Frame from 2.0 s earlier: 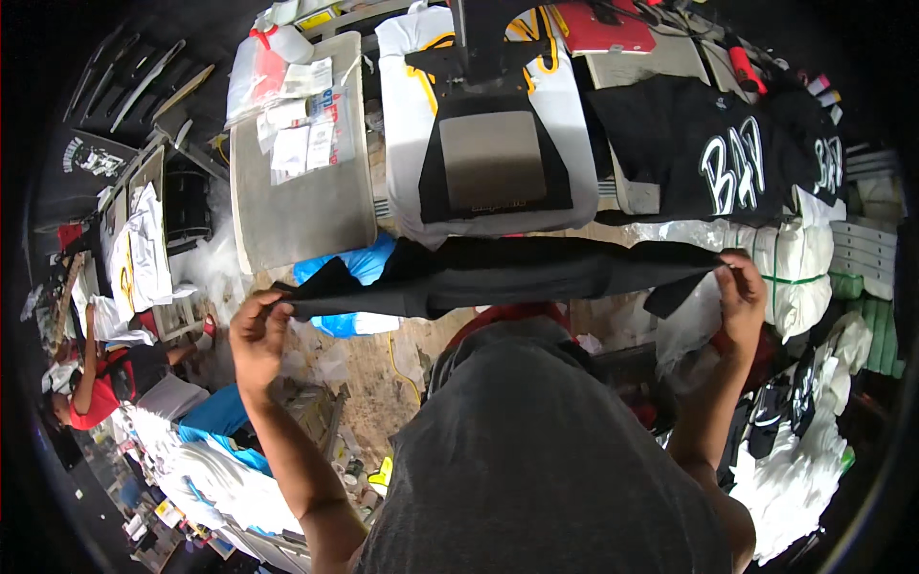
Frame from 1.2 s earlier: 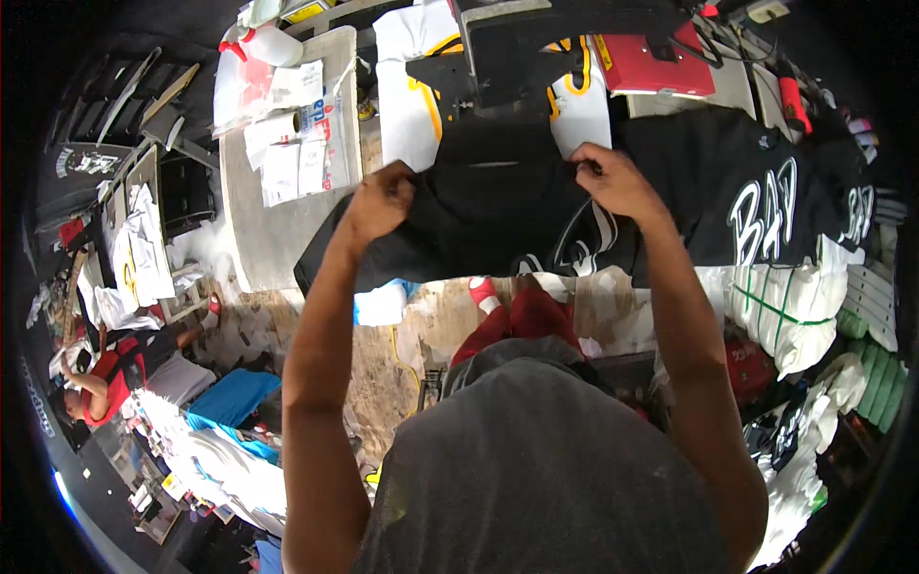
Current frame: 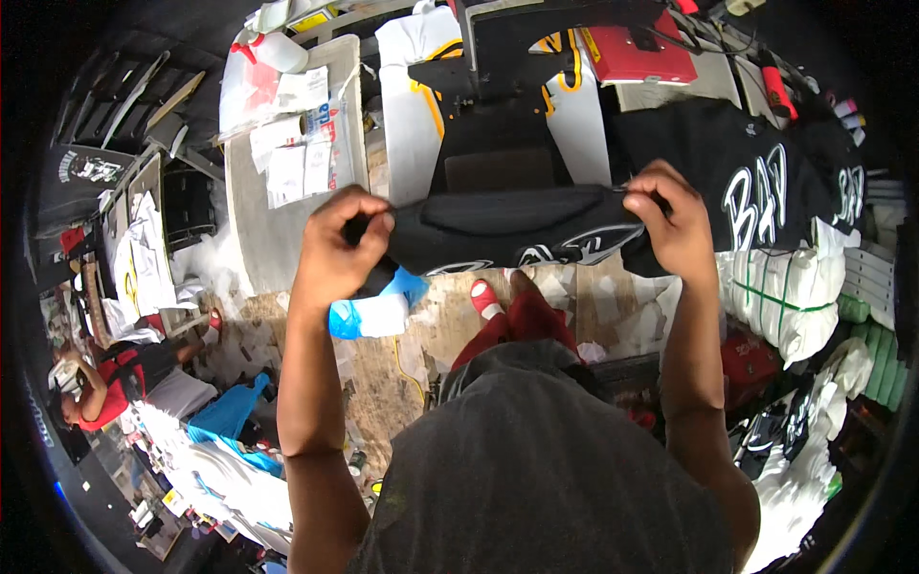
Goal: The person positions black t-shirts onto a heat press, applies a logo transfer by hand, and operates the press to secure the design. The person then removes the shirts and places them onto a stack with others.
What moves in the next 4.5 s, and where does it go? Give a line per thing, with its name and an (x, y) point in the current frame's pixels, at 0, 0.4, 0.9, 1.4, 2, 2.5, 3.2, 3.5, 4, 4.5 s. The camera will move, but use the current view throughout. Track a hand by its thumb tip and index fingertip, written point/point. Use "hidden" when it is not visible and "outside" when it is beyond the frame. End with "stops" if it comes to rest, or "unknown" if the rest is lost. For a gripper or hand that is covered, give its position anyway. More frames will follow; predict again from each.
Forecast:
black printed t-shirt: (510, 230) (495, 207) (498, 210) (499, 206) (502, 206) (502, 197) (503, 216) stops
left hand: (385, 214)/(381, 210) (417, 157)/(417, 157) (432, 196)/(439, 162) (451, 275)/(458, 251) (448, 252)/(452, 243) (464, 195)/(436, 177) (325, 170)/(320, 147) (319, 161)/(313, 152) (293, 151)/(291, 147) (258, 154)/(256, 151)
right hand: (630, 194)/(636, 190) (574, 144)/(578, 142) (572, 182)/(559, 156) (561, 265)/(557, 239) (563, 246)/(565, 257) (550, 159)/(552, 155) (611, 230)/(607, 232) (623, 243)/(622, 240) (647, 227)/(646, 223) (676, 230)/(671, 226)

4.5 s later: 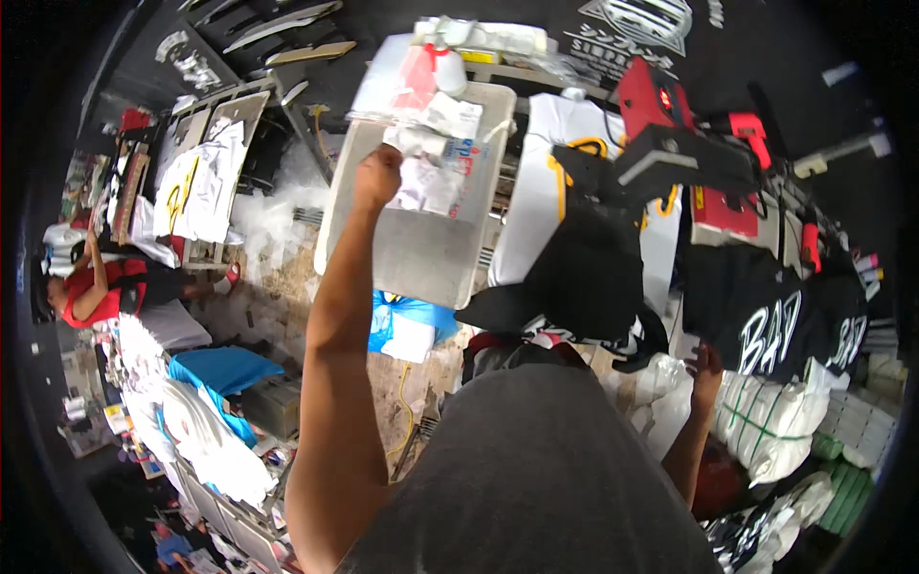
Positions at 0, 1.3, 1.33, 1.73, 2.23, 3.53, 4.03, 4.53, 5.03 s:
red heat press swing head with handle: (725, 211) (725, 211) (725, 211) (725, 211) (725, 211) (725, 211) (727, 209) (658, 295) (614, 262)
left hand: (399, 152)/(398, 149) (598, 256)/(601, 243) (596, 258)/(601, 244) (589, 278)/(598, 259) (588, 278)/(596, 258) (584, 273)/(593, 256) (499, 274)/(506, 252) (437, 332)/(435, 319) (418, 399)/(415, 387)
right hand: (704, 344)/(699, 341) (619, 286)/(625, 268) (617, 286)/(623, 268) (611, 285)/(620, 264) (611, 283)/(620, 263) (611, 284)/(620, 263) (792, 143)/(792, 113) (745, 183)/(758, 136) (596, 366)/(604, 319)

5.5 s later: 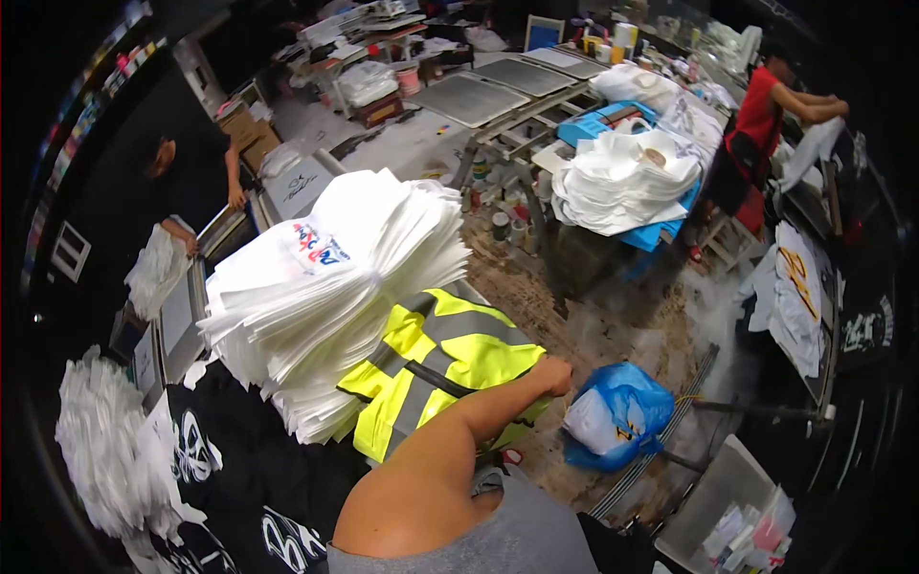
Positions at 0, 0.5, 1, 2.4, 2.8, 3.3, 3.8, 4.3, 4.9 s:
left hand: (573, 381)/(572, 371) (593, 389)/(595, 377) (553, 397)/(557, 386) (562, 395)/(560, 395) (570, 394)/(567, 396) (568, 398)/(563, 392) (621, 366)/(613, 360) (600, 393)/(594, 384) (569, 401)/(564, 389)
right hand: outside outside outside outside (656, 573)/outside outside outside stops

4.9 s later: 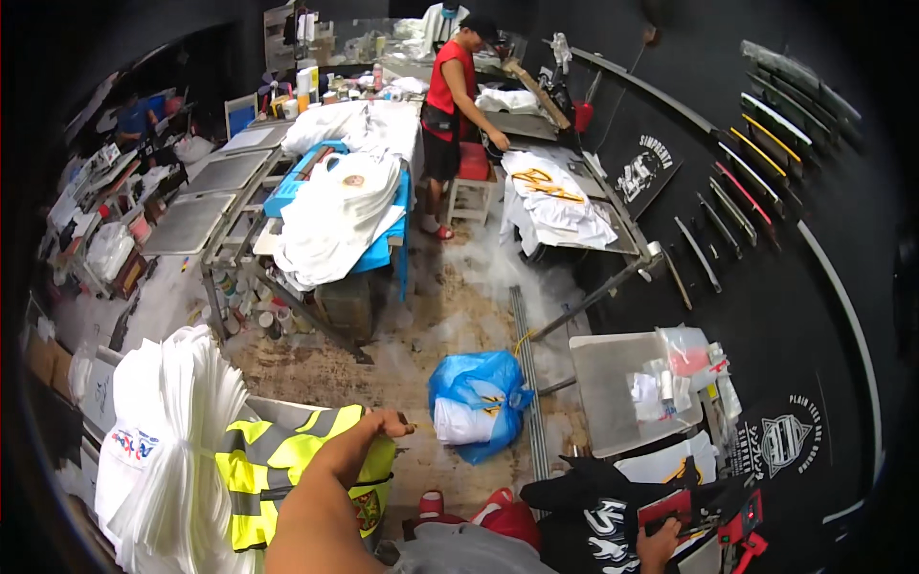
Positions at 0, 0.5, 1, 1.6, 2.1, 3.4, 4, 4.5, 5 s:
left hand: (414, 426)/(405, 420) (413, 425)/(404, 421) (412, 426)/(404, 424) (389, 423)/(388, 421) (390, 417)/(392, 415) (413, 421)/(405, 406) (409, 422)/(404, 409) (413, 424)/(406, 416) (417, 422)/(411, 418)
right hand: (642, 530)/(669, 519) (644, 527)/(670, 521) (645, 527)/(672, 521) (640, 531)/(666, 523) (643, 530)/(666, 522) (651, 512)/(680, 507) stops

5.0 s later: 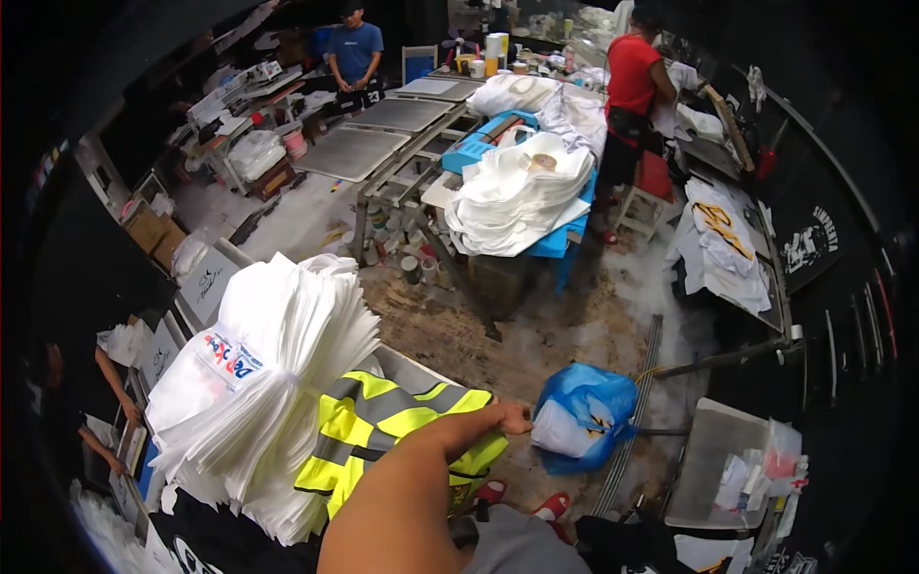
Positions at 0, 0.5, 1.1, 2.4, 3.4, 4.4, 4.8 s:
left hand: (532, 425)/(526, 417) (507, 418)/(507, 413) (508, 396)/(504, 397) (696, 470)/(700, 461) (668, 485)/(667, 484) (556, 476)/(558, 476) (571, 459)/(566, 460)

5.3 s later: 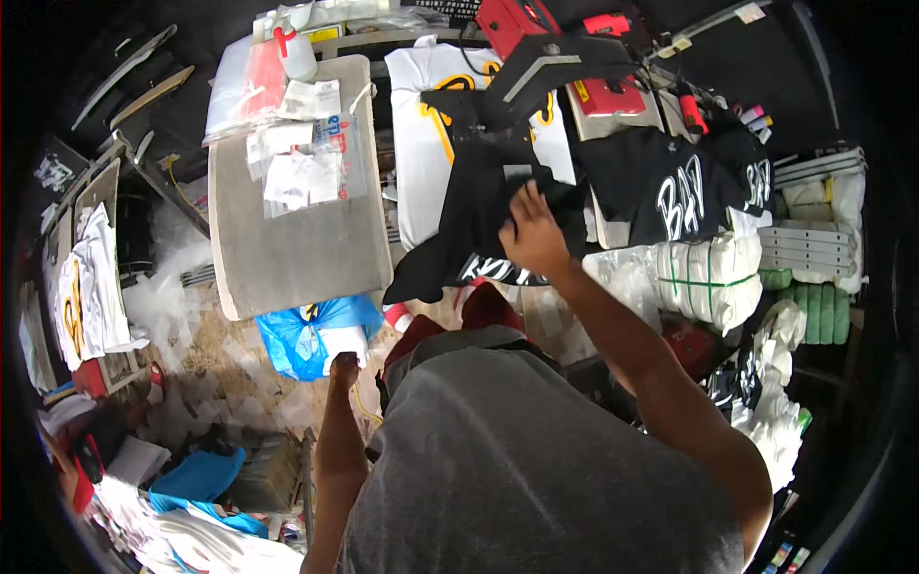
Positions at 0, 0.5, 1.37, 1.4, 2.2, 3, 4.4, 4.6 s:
red heat press swing head with handle: (609, 96) (609, 96) (609, 96) (609, 96) (609, 96) (609, 96) (616, 136) (593, 184)
left hand: (356, 352)/(359, 356) (345, 358)/(349, 356) (352, 355)/(358, 355) (354, 356)/(359, 356) (351, 347)/(357, 345) (386, 362)/(387, 361) (413, 404)/(413, 402) (409, 411)/(408, 406)
right hand: (512, 223)/(519, 194) (513, 221)/(519, 197) (514, 218)/(515, 191) (514, 217)/(515, 192) (514, 204)/(516, 181) (529, 168)/(529, 160) (637, 10)/outside (684, 53)/(676, 34)

